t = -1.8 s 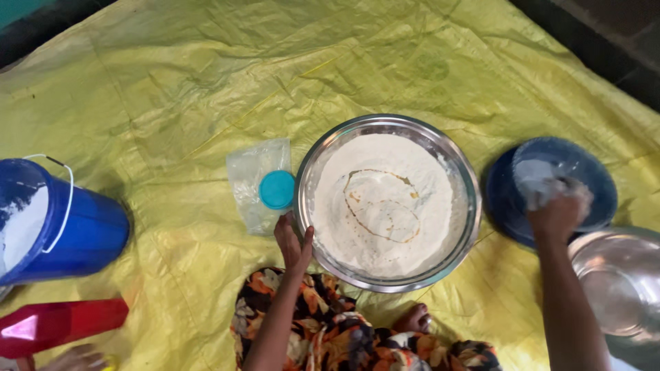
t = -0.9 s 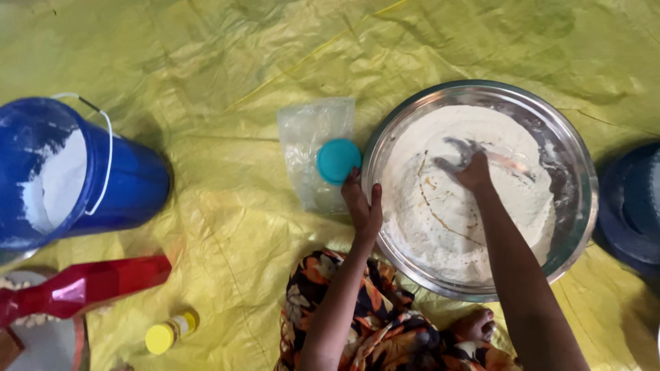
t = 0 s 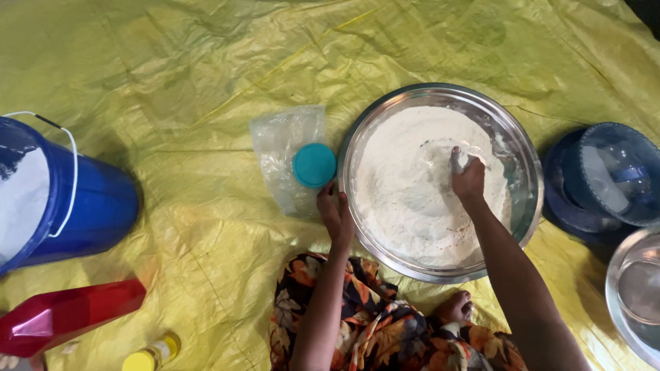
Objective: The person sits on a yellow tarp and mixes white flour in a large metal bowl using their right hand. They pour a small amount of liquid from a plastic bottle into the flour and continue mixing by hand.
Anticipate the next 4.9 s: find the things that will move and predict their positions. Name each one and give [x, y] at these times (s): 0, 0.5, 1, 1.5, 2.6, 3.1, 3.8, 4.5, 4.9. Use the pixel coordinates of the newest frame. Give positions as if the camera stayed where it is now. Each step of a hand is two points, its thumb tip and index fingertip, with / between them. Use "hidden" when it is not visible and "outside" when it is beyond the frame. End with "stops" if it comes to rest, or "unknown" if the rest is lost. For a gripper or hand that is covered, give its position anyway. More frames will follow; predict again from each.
left hand: [343, 193]/[331, 182] [345, 187]/[336, 174] [348, 189]/[330, 173] [347, 190]/[334, 176] [349, 190]/[334, 177] [353, 190]/[338, 177] stops
right hand: [456, 151]/[459, 158] [458, 158]/[468, 156] [383, 206]/[387, 194] [448, 175]/[460, 169] [409, 221]/[403, 209] [414, 194]/[403, 184] [466, 143]/[463, 160] [428, 204]/[427, 187] [392, 244]/[380, 233]

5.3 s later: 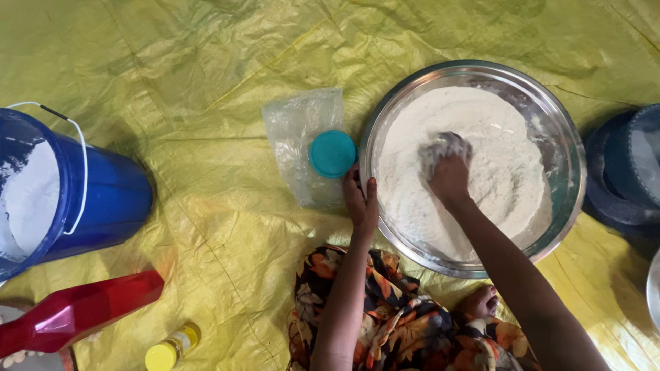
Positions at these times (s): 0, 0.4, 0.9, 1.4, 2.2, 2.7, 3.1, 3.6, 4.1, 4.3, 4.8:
right hand: [433, 162]/[433, 149] [387, 189]/[390, 186] [447, 224]/[438, 214] [415, 173]/[407, 165] [446, 173]/[444, 168] [487, 145]/[485, 153] [463, 186]/[463, 178] [424, 176]/[424, 162] [450, 182]/[448, 177] [478, 162]/[478, 171] [475, 165]/[472, 160]

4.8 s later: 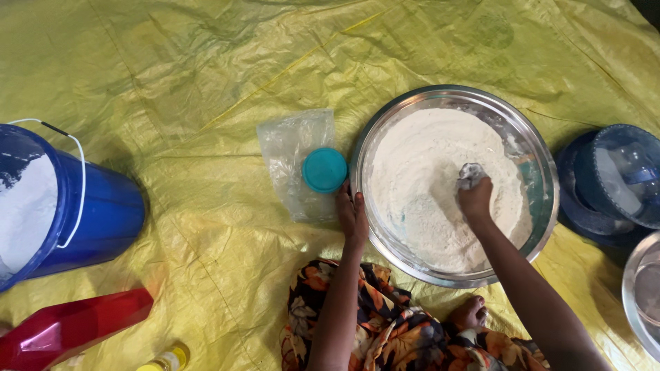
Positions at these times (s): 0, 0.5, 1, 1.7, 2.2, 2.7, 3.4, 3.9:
right hand: [457, 182]/[454, 177] [381, 181]/[381, 170] [425, 254]/[413, 243] [458, 167]/[460, 170] [455, 186]/[449, 186] [398, 205]/[402, 200] [435, 203]/[437, 196] [473, 165]/[470, 173]

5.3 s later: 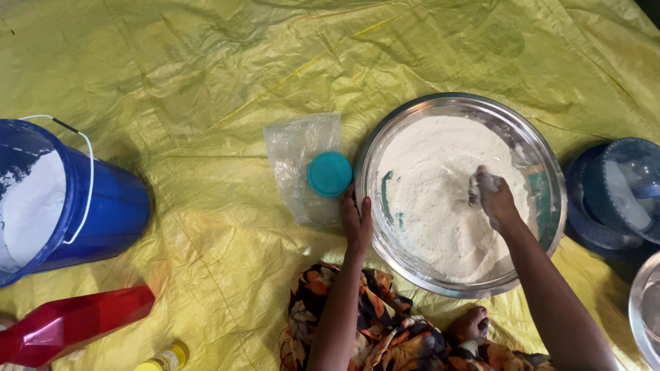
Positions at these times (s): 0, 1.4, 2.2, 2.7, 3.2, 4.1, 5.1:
white flour: [455, 196] [455, 196] [455, 191] [454, 195] [454, 195] [451, 200] [457, 212]
left hand: [367, 198]/[352, 184] [369, 198]/[354, 183] [365, 198]/[350, 183] [367, 201]/[353, 185] [366, 200]/[351, 185] [366, 196]/[351, 184] [357, 180]/[358, 179]
right hand: [482, 172]/[476, 186] [487, 164]/[484, 182] [385, 218]/[381, 199] [462, 255]/[445, 249] [415, 199]/[421, 171] [439, 191]/[455, 187] [379, 196]/[386, 193]

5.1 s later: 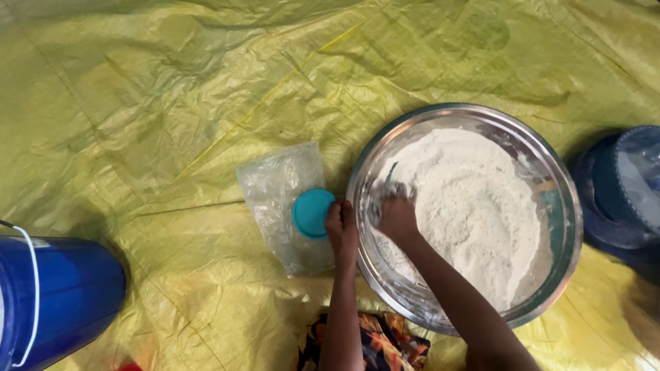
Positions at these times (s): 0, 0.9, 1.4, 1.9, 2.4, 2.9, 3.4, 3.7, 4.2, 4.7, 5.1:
left hand: [347, 203]/[348, 200] [357, 199]/[348, 192] [362, 204]/[348, 190] [363, 204]/[348, 191] [363, 204]/[347, 192] [356, 207]/[347, 191] [356, 209]/[347, 192] [357, 209]/[348, 193] [363, 207]/[349, 193] stops
right hand: [373, 209]/[381, 203] [449, 186]/[450, 187] [435, 195]/[433, 183] [441, 197]/[439, 188] [436, 201]/[432, 188] [403, 170]/[410, 152] [401, 263]/[400, 243] [432, 240]/[435, 226] [458, 200]/[457, 213] [431, 186]/[431, 167] [378, 241]/[380, 230]

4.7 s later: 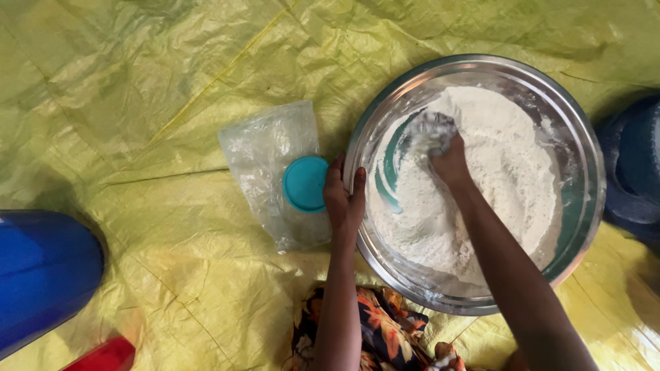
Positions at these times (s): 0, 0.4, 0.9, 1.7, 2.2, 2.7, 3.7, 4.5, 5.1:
right hand: [431, 146]/[433, 124] [373, 205]/[375, 193] [442, 208]/[435, 194] [478, 160]/[488, 150] [390, 175]/[399, 159] [426, 206]/[421, 191] [449, 147]/[447, 129] [406, 241]/[400, 231] [495, 152]/[490, 161]

